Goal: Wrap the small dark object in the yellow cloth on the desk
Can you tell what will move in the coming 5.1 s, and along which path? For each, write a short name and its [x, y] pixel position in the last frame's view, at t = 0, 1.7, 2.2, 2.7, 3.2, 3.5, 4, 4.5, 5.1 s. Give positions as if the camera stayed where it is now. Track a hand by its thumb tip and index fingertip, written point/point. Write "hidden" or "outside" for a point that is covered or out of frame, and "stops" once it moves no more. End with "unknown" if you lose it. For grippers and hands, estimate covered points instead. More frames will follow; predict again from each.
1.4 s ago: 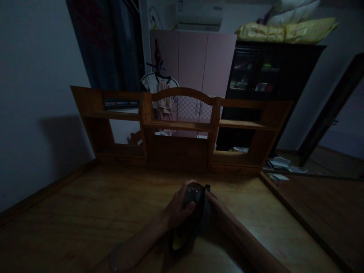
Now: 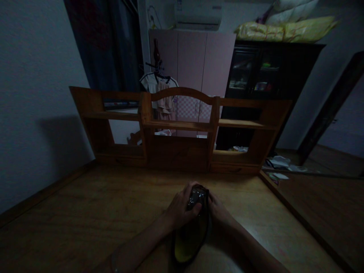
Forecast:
small dark glass jar: [197, 198] [202, 197] [192, 186] [187, 183] [192, 186] [193, 188] [192, 190] stops
yellow and grey cloth: [191, 233] hidden [205, 202] [210, 198] [202, 186] [201, 187] [196, 190] [198, 184] [196, 187]
left hand: [202, 204]/[199, 185] [206, 207]/[203, 181] [198, 193]/[188, 173] [196, 188]/[183, 171] [196, 194]/[190, 175] [192, 195]/[195, 177] [194, 196]/[193, 177] [189, 194]/[194, 178] [189, 195]/[193, 177]

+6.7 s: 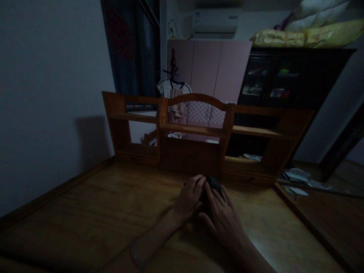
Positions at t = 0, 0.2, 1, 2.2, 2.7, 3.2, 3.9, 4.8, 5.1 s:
left hand: [203, 196]/[206, 178] [200, 190]/[207, 178] [199, 192]/[204, 178] [198, 193]/[204, 179] [197, 192]/[204, 179] [198, 193]/[205, 180] [200, 194]/[205, 179] [203, 199]/[206, 180] [203, 199]/[207, 181]
right hand: [201, 213]/[205, 186] [202, 214]/[208, 186] [212, 209]/[201, 196] [210, 207]/[199, 197] [209, 208]/[200, 197] [210, 208]/[200, 197] [210, 208]/[200, 196] [210, 209]/[200, 199] [210, 210]/[200, 200]

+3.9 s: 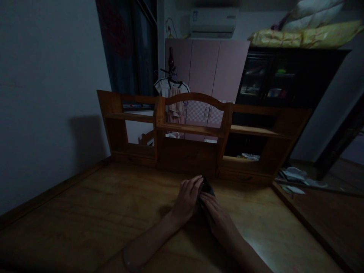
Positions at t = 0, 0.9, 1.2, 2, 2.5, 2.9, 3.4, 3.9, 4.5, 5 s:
left hand: [198, 194]/[203, 179] [201, 199]/[204, 180] [201, 200]/[205, 181] [201, 202]/[206, 183] [201, 202]/[207, 184] [201, 201]/[207, 183] [201, 199]/[206, 182] stops

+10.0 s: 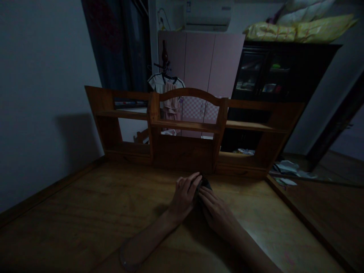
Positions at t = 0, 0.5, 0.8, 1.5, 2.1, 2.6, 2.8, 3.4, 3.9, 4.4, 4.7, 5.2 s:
small dark glass jar: hidden hidden hidden hidden [198, 193] [199, 185] [199, 185] [197, 187] [199, 190] [199, 193] [198, 188] [198, 188]
yellow and grey cloth: [205, 186] [204, 186] [204, 187] [206, 192] [207, 194] [203, 209] [203, 209] [205, 209] [209, 212] stops
left hand: [194, 190]/[201, 177] [193, 190]/[199, 175] [195, 191]/[201, 177] [196, 193]/[204, 179] [193, 196]/[203, 180] [191, 193]/[201, 177] [191, 193]/[201, 177] [194, 191]/[197, 176] [203, 198]/[200, 177] [208, 203]/[204, 180] [207, 197]/[201, 178] [201, 188]/[200, 181]
right hand: [206, 206]/[195, 192] [206, 205]/[196, 190] [205, 206]/[194, 193] [205, 207]/[194, 197] [208, 211]/[195, 202] [209, 214]/[199, 195] [207, 212]/[197, 193] [201, 206]/[197, 198] [205, 195]/[202, 192] [207, 197]/[203, 193] [204, 208]/[201, 191] [202, 204]/[200, 192]

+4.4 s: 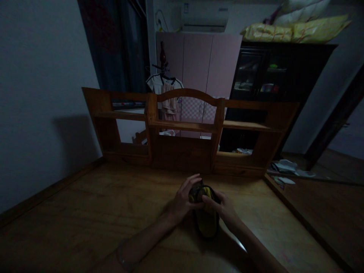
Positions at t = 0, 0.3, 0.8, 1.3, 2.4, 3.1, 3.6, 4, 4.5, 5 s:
small dark glass jar: [196, 193] [195, 188] [196, 188] [197, 190] [196, 189] [192, 186] [190, 188] [191, 192] stops
yellow and grey cloth: [206, 213] [207, 213] [204, 213] [201, 214] [201, 216] [199, 216] [198, 216] [197, 218] [196, 221] [197, 223]
left hand: [205, 203]/[201, 180] [204, 197]/[199, 178] [199, 188]/[198, 181] [201, 190]/[202, 183] [204, 199]/[196, 174] [198, 187]/[194, 178] [193, 181]/[195, 183] [192, 180]/[196, 184] [193, 180]/[199, 190] [193, 180]/[199, 188]
right hand: [204, 197]/[201, 193] [201, 207]/[199, 191] [200, 204]/[198, 192] [198, 205]/[197, 194] [207, 215]/[199, 199] [208, 217]/[195, 197] [206, 215]/[195, 194] [203, 218]/[194, 194] [195, 216]/[191, 207] [193, 215]/[190, 199]

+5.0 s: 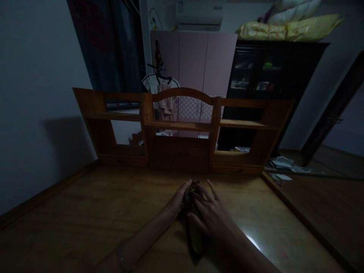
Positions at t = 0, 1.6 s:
right hand: [191, 216]/[188, 200] [195, 218]/[195, 221]

